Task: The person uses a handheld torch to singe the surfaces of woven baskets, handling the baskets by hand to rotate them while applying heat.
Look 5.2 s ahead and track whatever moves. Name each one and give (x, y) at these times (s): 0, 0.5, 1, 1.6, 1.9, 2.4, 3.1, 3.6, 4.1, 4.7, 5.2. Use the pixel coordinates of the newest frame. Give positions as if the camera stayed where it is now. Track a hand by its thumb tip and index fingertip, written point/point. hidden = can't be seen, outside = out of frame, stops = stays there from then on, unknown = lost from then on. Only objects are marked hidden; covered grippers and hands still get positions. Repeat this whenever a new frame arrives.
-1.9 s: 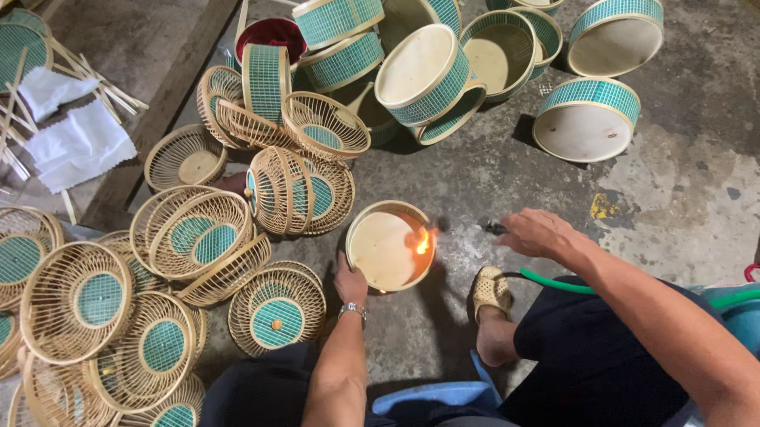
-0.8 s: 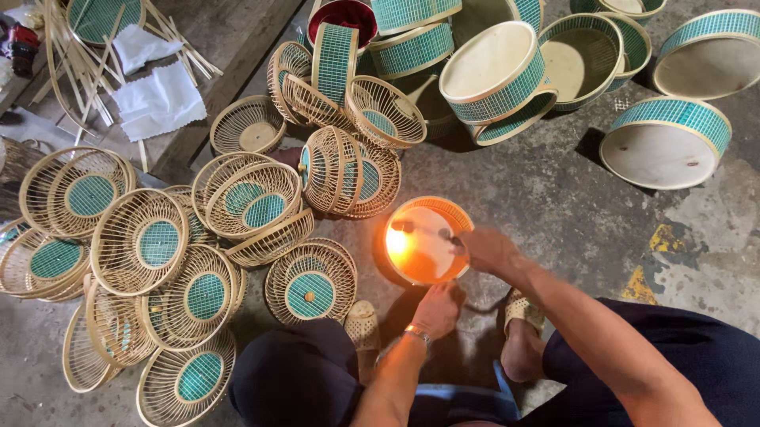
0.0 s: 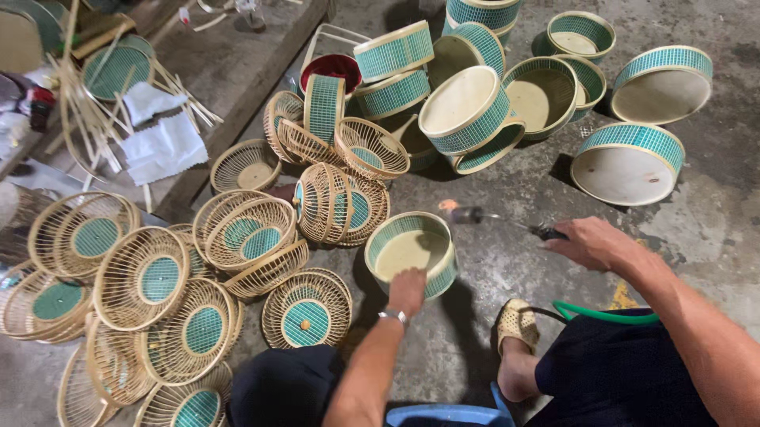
gas torch with green hose: (518, 223) (488, 222) (493, 212) (488, 200) (494, 192) (499, 184) (478, 188) (457, 180) (438, 198) (432, 196) (439, 199)
round teal woven basket with wooden base: (411, 255) (363, 231) (352, 235) (340, 218) (342, 220) (329, 205) (309, 172) (333, 191) (302, 186) (281, 166) (274, 151)
left hand: (423, 281)/(423, 277) (356, 230)/(356, 227) (318, 219)/(321, 225) (285, 204)/(294, 207) (280, 200)/(291, 197) (249, 197)/(266, 192) (231, 188)/(248, 175) (276, 187)/(289, 178) (265, 186)/(276, 173) (229, 203)/(243, 185) (219, 200)/(234, 177)
right hand: (543, 245)/(560, 241) (527, 243)/(542, 250) (531, 237)/(545, 239) (528, 229)/(534, 226) (525, 222)/(537, 226) (537, 213)/(559, 231) (516, 220)/(533, 234) (493, 215)/(499, 211) (476, 229)/(488, 221) (464, 230)/(476, 227) (479, 225)/(488, 230)

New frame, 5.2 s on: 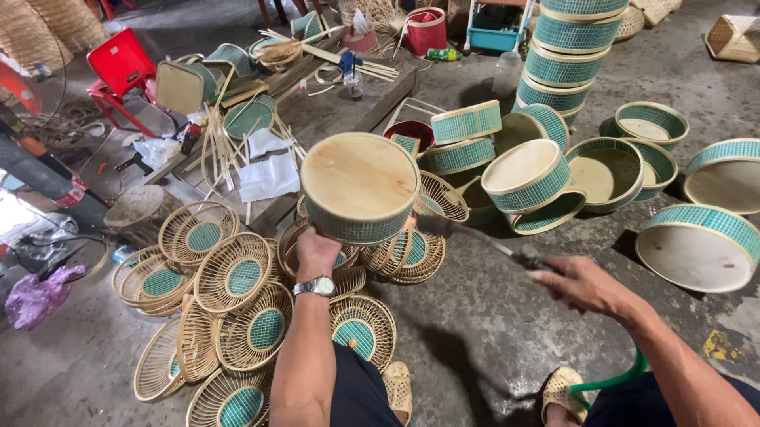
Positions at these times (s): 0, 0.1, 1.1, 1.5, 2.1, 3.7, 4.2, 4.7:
gas torch with green hose: (496, 246) (516, 234) (538, 228) (522, 231) (482, 258) hidden hidden hidden
round teal woven basket with wooden base: (360, 190) (363, 188) (395, 239) (391, 239) (362, 232) outside outside outside
left hand: (310, 222)/(325, 206) (307, 220)/(323, 208) (351, 224)/(363, 222) (365, 223)/(376, 222) (327, 216)/(338, 215) outside outside outside
right hand: (532, 273)/(541, 281) (549, 268)/(561, 287) (576, 256)/(597, 277) (551, 257)/(565, 270) (517, 281)/(517, 275) unknown

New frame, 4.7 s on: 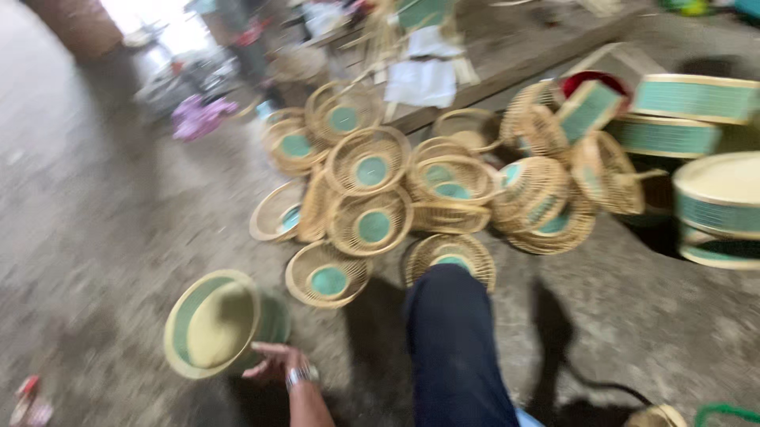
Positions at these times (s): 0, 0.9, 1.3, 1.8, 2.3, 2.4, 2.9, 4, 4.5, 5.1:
round teal woven basket with wooden base: (721, 196) (721, 196) (721, 196) (708, 187) (664, 185) (662, 185) (649, 185) (603, 235) (568, 225) (544, 198)
left hand: (245, 335)/(230, 374) (645, 222)/(632, 228) (675, 225)/(678, 256) (684, 189)/(694, 192) (650, 162)/(660, 162) (641, 160)/(652, 158) (626, 141)/(640, 141) (604, 230)/(613, 226) (559, 171)/(541, 197) (496, 144)/(494, 161)
right hand: (749, 263)/(753, 286) outside outside outside outside outside outside outside outside outside

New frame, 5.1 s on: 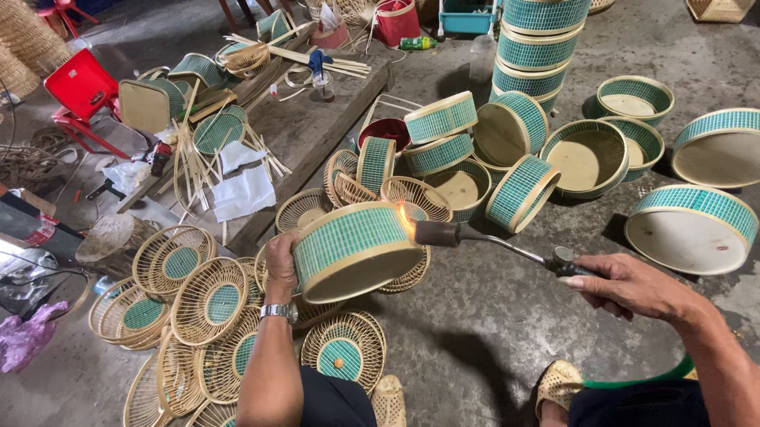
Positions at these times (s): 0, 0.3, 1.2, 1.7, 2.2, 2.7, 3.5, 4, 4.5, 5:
gas torch with green hose: (525, 253) (528, 247) (523, 239) (500, 245) (496, 239) (457, 223) (491, 236) (488, 231) (465, 214) (477, 191)
round teal woven basket with wooden base: (357, 251) (355, 251) (338, 232) (331, 207) (343, 213) (369, 230) (357, 227) (361, 227) (405, 225) (412, 238)
left hand: (293, 231)/(299, 245) (287, 230)/(298, 233) (290, 231)/(305, 220) (288, 227)/(300, 215) (272, 226)/(293, 216) (305, 220)/(323, 218) (296, 226)/(312, 222) (379, 250)/(374, 245) (408, 276)/(412, 279) (444, 302)/(442, 303)
right hand: (568, 278)/(575, 286) (571, 273)/(584, 287) (565, 272)/(583, 292) (544, 276)/(552, 286) (531, 269)/(550, 284) (500, 255)/(500, 253) (522, 265)/(540, 274) (525, 263)/(545, 272) (492, 248)/(507, 250) (474, 249)/(497, 245)

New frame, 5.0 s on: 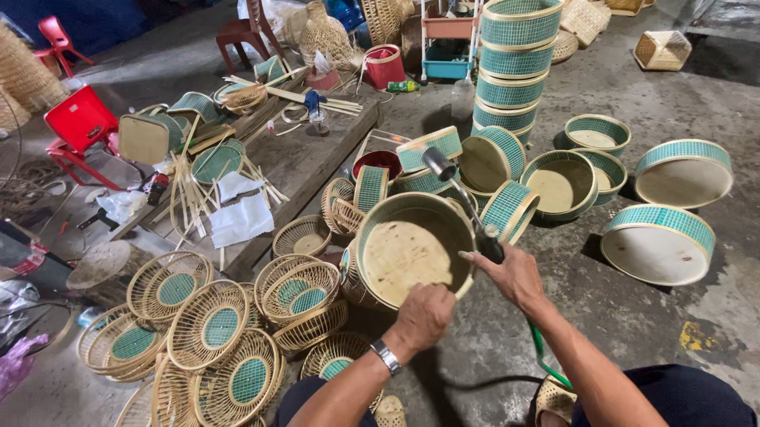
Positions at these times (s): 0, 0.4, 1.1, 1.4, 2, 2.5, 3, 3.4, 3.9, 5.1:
gas torch with green hose: (470, 208) (483, 215) (486, 228) (474, 261) (454, 262) (471, 244) (453, 244) (474, 234) (470, 245) (495, 172)
round teal woven basket with wooden base: (414, 250) (449, 285) (469, 305) (450, 276) (426, 251) (403, 240) (400, 229) (384, 224) (379, 211) (435, 227)
left hand: (446, 308)/(445, 308) (445, 287)/(429, 256) (413, 297)/(421, 295) (407, 289)/(412, 290) (396, 279)/(397, 275) (387, 274)/(377, 264) (387, 267)/(372, 260) (377, 262)/(345, 256) (372, 255)/(341, 252) (405, 268)/(396, 260)
right hand: (471, 258)/(490, 255) (495, 265)/(506, 259) (513, 267)/(529, 266) (506, 293)/(518, 297) (483, 294)/(500, 296) (490, 281)/(509, 286) (477, 275)/(496, 278) (498, 274)/(518, 276) (490, 281)/(511, 285) (491, 235)/(502, 233)

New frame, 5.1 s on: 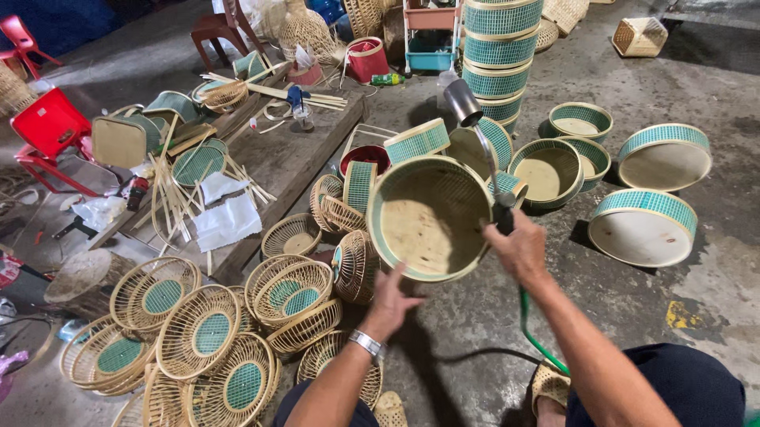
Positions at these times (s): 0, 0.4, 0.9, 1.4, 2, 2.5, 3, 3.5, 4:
gas torch with green hose: (488, 160) (477, 201) (472, 225) (488, 240) (465, 249) (457, 244) (454, 248) (481, 233) (438, 240)
round teal woven basket with wooden base: (430, 218) (447, 269) (395, 238) (375, 220) (370, 207) (346, 203) (316, 213) (343, 234) (290, 244)
left hand: (401, 261)/(391, 254) (398, 276)/(401, 267) (363, 264)/(349, 240) (352, 256)/(331, 245) (357, 255)/(325, 245) (343, 255)/(333, 245) (321, 255)/(325, 256) (305, 260)/(310, 261) (269, 283)/(271, 277)
right hand: (486, 223)/(497, 221) (499, 242)/(509, 234) (504, 259)/(526, 258) (517, 274)/(537, 276) (493, 281)/(512, 281) (484, 279)/(501, 284) (485, 283)/(499, 288) (514, 260)/(530, 277) (471, 268)/(485, 266)

